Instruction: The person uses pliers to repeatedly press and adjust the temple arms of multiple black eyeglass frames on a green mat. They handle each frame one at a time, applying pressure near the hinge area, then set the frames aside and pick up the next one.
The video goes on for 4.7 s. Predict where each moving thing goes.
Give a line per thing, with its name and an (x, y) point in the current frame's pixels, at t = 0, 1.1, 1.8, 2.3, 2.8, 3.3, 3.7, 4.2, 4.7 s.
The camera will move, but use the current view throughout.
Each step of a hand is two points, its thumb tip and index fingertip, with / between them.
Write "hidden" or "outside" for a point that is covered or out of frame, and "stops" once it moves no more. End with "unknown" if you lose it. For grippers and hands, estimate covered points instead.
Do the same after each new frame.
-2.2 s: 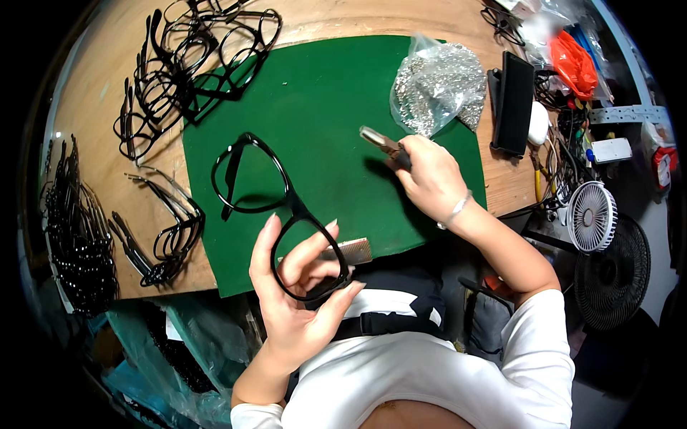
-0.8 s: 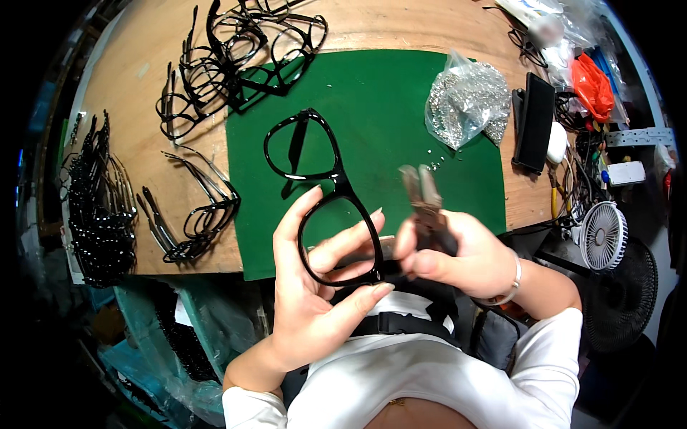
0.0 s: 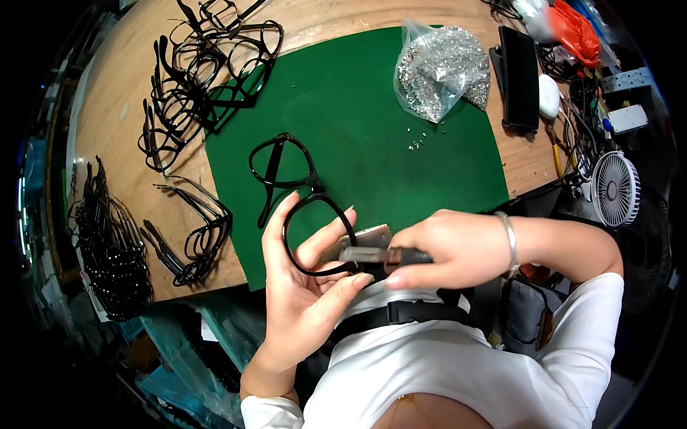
pliers with dark handles: (395, 256) (422, 143) (387, 183) (372, 191) (399, 256) (393, 249) (391, 198) (394, 191) (398, 206)
black eyeglass frame: (315, 184) (354, 267) (380, 270) (376, 289) (363, 298) (364, 302) (324, 287) (218, 223) (221, 243)
left hand: (362, 277)/(291, 197) (346, 272)/(348, 265) (382, 289)/(363, 229) (373, 306)/(355, 240) (361, 312)/(361, 261) (369, 307)/(364, 258) (327, 306)/(311, 258) (208, 229)/(192, 218) (161, 150)/(156, 146)
right hand: (394, 288)/(402, 266) (420, 159)/(428, 150) (366, 223)/(375, 230) (361, 233)/(369, 245) (400, 283)/(405, 262) (393, 278)/(408, 255) (390, 218)/(391, 197) (391, 216)/(399, 199) (393, 228)/(399, 211)

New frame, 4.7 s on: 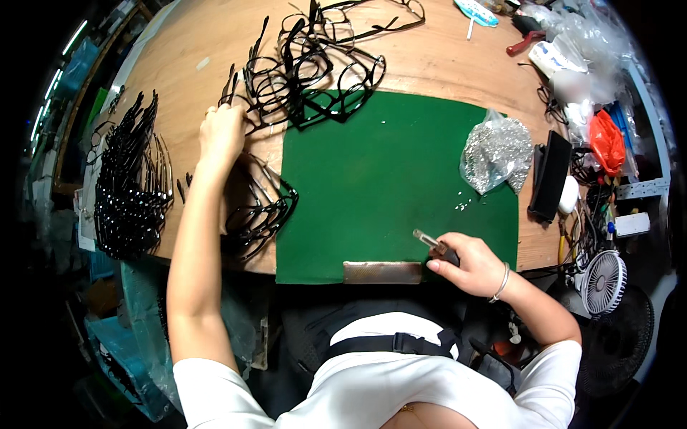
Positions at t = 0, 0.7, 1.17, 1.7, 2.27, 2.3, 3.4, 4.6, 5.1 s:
pliers with dark handles: (440, 249) (462, 239) (464, 200) (475, 237) (453, 237) (453, 237) (432, 292) (454, 198) (479, 190)
black eyeglass frame: (236, 102) (253, 108) (385, 229) (394, 207) (413, 202) (413, 201) (412, 211) (407, 281) (383, 294)
left hand: (243, 117)/(239, 111) (241, 205)/(253, 135) (401, 295)/(352, 225) (425, 282)/(380, 210) (435, 281)/(394, 208) (437, 282)/(395, 206) (421, 295)/(388, 212) (398, 278)/(395, 282) (386, 313)/(382, 272)
right hand: (432, 264)/(438, 253) (468, 253)/(472, 225) (469, 214)/(471, 206) (454, 254)/(457, 251) (433, 265)/(434, 268) (432, 268)/(434, 271) (427, 309)/(445, 298) (458, 213)/(464, 205) (478, 205)/(479, 197)

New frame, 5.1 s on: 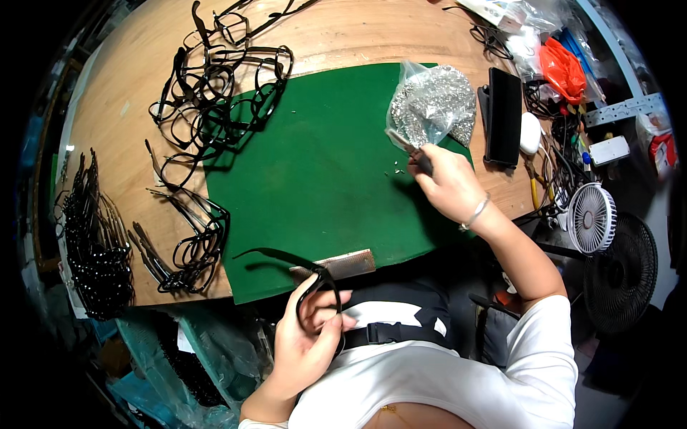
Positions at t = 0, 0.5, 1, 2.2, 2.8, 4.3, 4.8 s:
pliers with dark handles: (415, 156) (388, 169) (393, 192) (376, 217) (377, 222) (376, 228) (376, 219)
black eyeglass frame: (327, 298) (349, 279) (348, 277) (354, 288) (353, 308) (281, 252) (202, 252)
left hand: (337, 316)/(321, 275) (358, 297)/(342, 257) (359, 293)/(341, 256) (371, 307)/(353, 259) (362, 326)/(346, 268) (301, 284)/(282, 244) (216, 252)/(191, 246)
right hand: (419, 172)/(419, 163) (400, 182)/(400, 175) (398, 205)/(403, 196) (354, 253)/(362, 256) (359, 264)/(358, 256) (377, 244)/(380, 227) (374, 237)/(378, 221)

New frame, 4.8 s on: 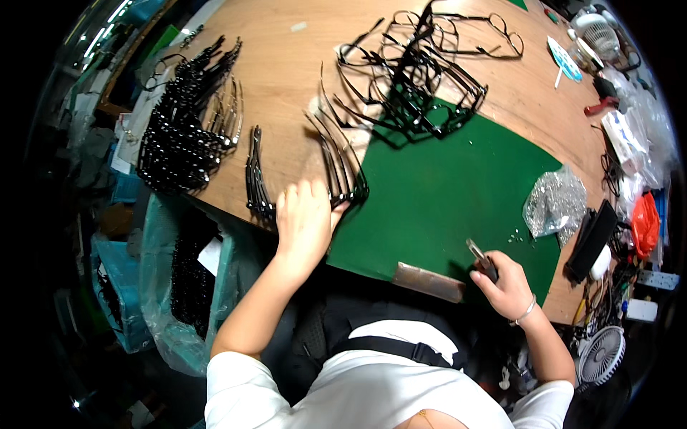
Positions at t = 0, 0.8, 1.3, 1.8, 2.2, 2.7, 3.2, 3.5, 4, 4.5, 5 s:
pliers with dark handles: (484, 263) (493, 265) (514, 269) (518, 240) (514, 254) (525, 247) (502, 243) (509, 246) (516, 257) (518, 262) (536, 280)
stack of black eyeglass frames: (311, 188) (240, 106) hidden hidden hidden hidden hidden hidden hidden hidden hidden
black eyeglass frame: hidden hidden (428, 80) (507, 52) (478, 153) (459, 226) (454, 229) (461, 230) (475, 210) (499, 217) (521, 238)
left hand: (340, 205)/(322, 184) (261, 128)/(258, 113) (453, 107)/(445, 101) (499, 65)/(497, 71) (504, 266)/(512, 185) (454, 311)/(440, 218) (454, 306)/(438, 228) (458, 303)/(451, 231) (482, 273)/(474, 230) (490, 284)/(488, 216) (508, 314)/(510, 230)
right hand: (476, 275)/(483, 265) (484, 279)/(489, 269) (499, 283)/(502, 273) (511, 240)/(516, 221) (512, 259)/(513, 231) (522, 262)/(526, 251) (503, 256)/(510, 247) (505, 259)/(512, 251) (488, 268)/(490, 256) (497, 266)/(492, 249) (515, 289)/(510, 268)

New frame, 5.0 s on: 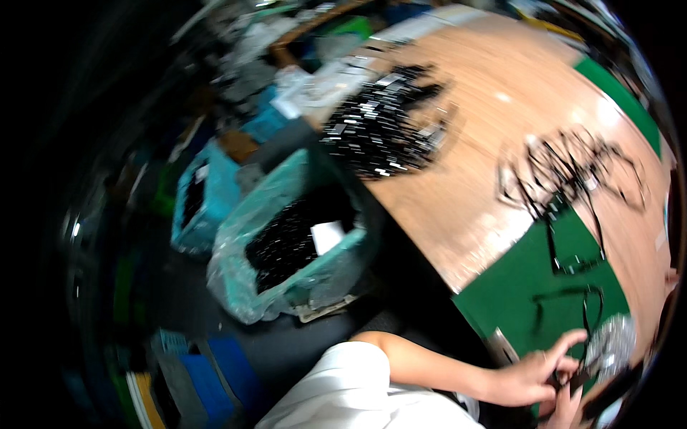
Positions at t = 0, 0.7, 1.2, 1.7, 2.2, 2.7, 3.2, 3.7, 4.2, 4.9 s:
pliers with dark handles: (576, 381) (536, 398) (536, 388) (553, 361) (558, 348) (559, 370) (576, 357) (575, 366) (577, 356) (538, 399)
black eyeglass frame: (585, 341) (596, 331) (590, 331) (566, 336) (539, 365) (560, 363) (570, 364) (568, 364) (570, 360) (546, 381)
left hand: (550, 393)/(583, 330) (536, 384)/(564, 319) (536, 379)/(561, 320) (519, 375)/(541, 330) (511, 374)/(518, 365) (515, 386)/(537, 357) (523, 394)/(543, 366) (519, 395)/(543, 364) (524, 389)/(545, 360) (511, 395)/(531, 378)
right hand: (561, 381)/(564, 366) (530, 407)/(525, 399) (530, 396)/(522, 402) (547, 369)/(565, 355) (552, 361)/(560, 357) (545, 363)/(549, 362) (561, 363)/(551, 369) (556, 365)/(553, 366) (561, 358)/(553, 361) (530, 405)/(523, 402)

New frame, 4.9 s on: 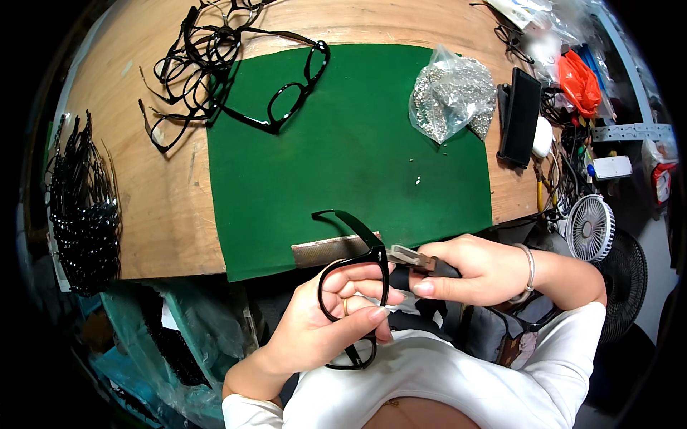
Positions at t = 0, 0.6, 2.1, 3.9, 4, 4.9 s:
pliers with dark handles: (427, 264) (408, 221) (414, 220) (394, 214) (392, 215) (443, 198)
black eyeglass frame: (376, 300) (384, 300) (387, 292) (232, 249) stops
black eyeglass frame: (305, 86) (305, 86) (305, 86) (305, 86) (305, 86) (362, 169)
left hand: (377, 315)/(382, 266) (388, 310)/(388, 265) (388, 308)/(388, 262) (264, 126)/(246, 100) (272, 113)/(255, 91) (401, 270)/(327, 178)
right hand: (419, 292)/(415, 278) (392, 254)/(396, 254) (396, 250)/(399, 249) (393, 233)/(399, 215) (391, 234)/(397, 216) (419, 219)/(424, 209)

